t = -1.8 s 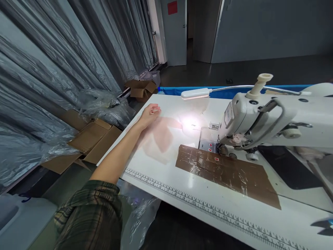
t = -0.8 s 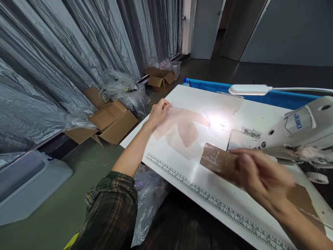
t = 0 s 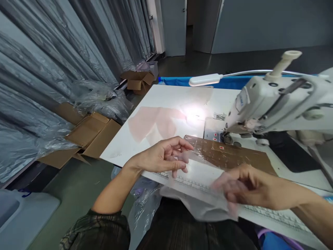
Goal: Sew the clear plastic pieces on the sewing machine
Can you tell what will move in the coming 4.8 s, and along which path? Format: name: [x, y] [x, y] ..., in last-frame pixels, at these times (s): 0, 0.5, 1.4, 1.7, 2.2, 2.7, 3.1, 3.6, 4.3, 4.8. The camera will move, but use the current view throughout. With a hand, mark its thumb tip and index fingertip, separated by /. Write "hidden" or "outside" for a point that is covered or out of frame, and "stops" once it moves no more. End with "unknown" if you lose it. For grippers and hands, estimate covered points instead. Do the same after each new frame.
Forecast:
sheer pale pink piece: [202, 191] [218, 158] [216, 152] [215, 153] [221, 153] [204, 151] [204, 152] [206, 152] stops
left hand: [189, 169]/[192, 152] [210, 136]/[205, 139] [202, 126]/[198, 128] [206, 125]/[204, 127] [211, 134]/[214, 136] [204, 141]/[202, 136] [194, 139]/[203, 139] [197, 142]/[200, 136] [201, 141]/[199, 127] [201, 139]/[197, 127]
right hand: [225, 197]/[211, 195] [227, 149]/[228, 148] [231, 141]/[235, 149] [230, 152]/[234, 152] [236, 154]/[239, 151] [209, 147]/[206, 145] [221, 156]/[212, 148] [221, 155]/[213, 147] [224, 154]/[214, 148] [227, 154]/[215, 147]

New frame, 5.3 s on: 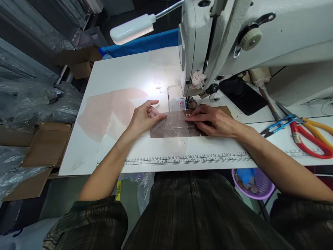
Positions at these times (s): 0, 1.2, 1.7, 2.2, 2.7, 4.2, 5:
sheer pale pink piece: [176, 126] [174, 126] [178, 123] [178, 124] [178, 124] [178, 115] [178, 110]
left hand: [167, 117]/[160, 103] [163, 110]/[157, 101] [183, 113]/[184, 107] [183, 117]/[185, 106] [183, 117]/[187, 107] [184, 126]/[186, 113] [180, 111]/[181, 96]
right hand: [197, 122]/[184, 121] [193, 127]/[183, 126] [195, 124]/[186, 121] [196, 123]/[186, 122] [195, 123]/[185, 122] [195, 121]/[184, 114] [204, 109]/[194, 107]

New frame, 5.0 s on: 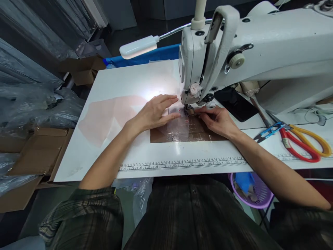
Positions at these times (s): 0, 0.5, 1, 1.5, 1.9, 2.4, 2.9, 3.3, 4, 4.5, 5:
sheer pale pink piece: [177, 116] [178, 121] [179, 121] [179, 121] [178, 120] [176, 113] [175, 112] [175, 109] [173, 102] [173, 99] [171, 97]
left hand: [179, 117]/[180, 103] [178, 137]/[181, 133] [182, 139]/[183, 139] [183, 138]/[182, 139] [182, 138]/[182, 141] [180, 139]/[183, 138] [181, 136]/[183, 130] [182, 134]/[185, 124] [182, 131]/[184, 117] [183, 130]/[184, 113] [182, 124]/[182, 106]
right hand: [201, 116]/[192, 114] [198, 121]/[190, 119] [195, 128]/[184, 127] [195, 129]/[184, 127] [195, 128]/[184, 127] [193, 126]/[185, 124] [192, 126]/[183, 121] [193, 127]/[183, 121] [196, 123]/[187, 117] [198, 108]/[198, 118] [199, 118]/[197, 115]

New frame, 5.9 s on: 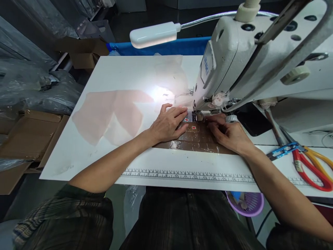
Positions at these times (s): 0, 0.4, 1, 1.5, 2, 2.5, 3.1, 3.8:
sheer pale pink piece: [178, 98] [177, 94] [171, 79] [168, 80] [170, 79] [166, 81] stops
left hand: [186, 125]/[192, 116] [188, 125]/[191, 105] [166, 81]/[164, 72] [160, 83]/[158, 84] [161, 85]/[158, 73] [136, 88]/[135, 82] [91, 107]/[95, 106] [89, 103]/[92, 101]
right hand: [211, 126]/[205, 125] [210, 126]/[205, 127] [209, 127]/[202, 120] [206, 127]/[201, 121] [206, 128]/[200, 120] [206, 129]/[200, 121] [206, 129]/[203, 120] [206, 130]/[204, 121]

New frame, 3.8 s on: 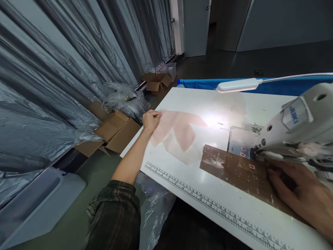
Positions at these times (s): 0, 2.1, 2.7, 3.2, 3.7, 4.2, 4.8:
sheer pale pink piece: [168, 126] [166, 126] [169, 127] [210, 168] [224, 220] [237, 173] [244, 172]
left hand: [159, 115]/[161, 114] [159, 115]/[159, 114] [161, 114]/[163, 113] [205, 177]/[211, 180] [253, 204]/[268, 190] [235, 159]/[230, 153] [234, 144]/[224, 144]
right hand: [271, 173]/[266, 161] [269, 174]/[266, 162] [271, 173]/[263, 161] [224, 161]/[217, 167] [239, 215]/[225, 204] [262, 173]/[263, 173] [274, 160]/[270, 170]

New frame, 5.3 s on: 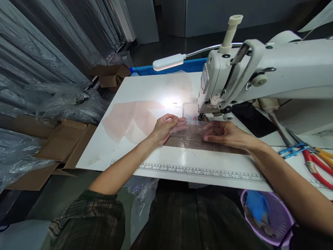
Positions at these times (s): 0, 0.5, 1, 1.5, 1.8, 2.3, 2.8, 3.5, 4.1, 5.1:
sheer pale pink piece: [194, 138] [203, 141] [197, 139] [183, 139] [183, 138] [184, 137] [185, 137] [185, 137] [188, 137] [189, 135]
left hand: [182, 118]/[176, 120] [189, 138]/[184, 133] [180, 126]/[179, 127] [179, 138]/[177, 126] [175, 128]/[172, 119] [174, 130]/[172, 120] [176, 132]/[173, 120] [176, 131]/[173, 121] [192, 130]/[192, 130] [196, 128]/[199, 120]
right hand: [203, 138]/[203, 133] [225, 135]/[226, 135] [212, 136]/[215, 134] [194, 129]/[190, 128] [201, 136]/[192, 131] [203, 136]/[194, 133] [203, 136]/[194, 133] [207, 141]/[196, 140] [207, 143]/[197, 142] [207, 139]/[198, 133]

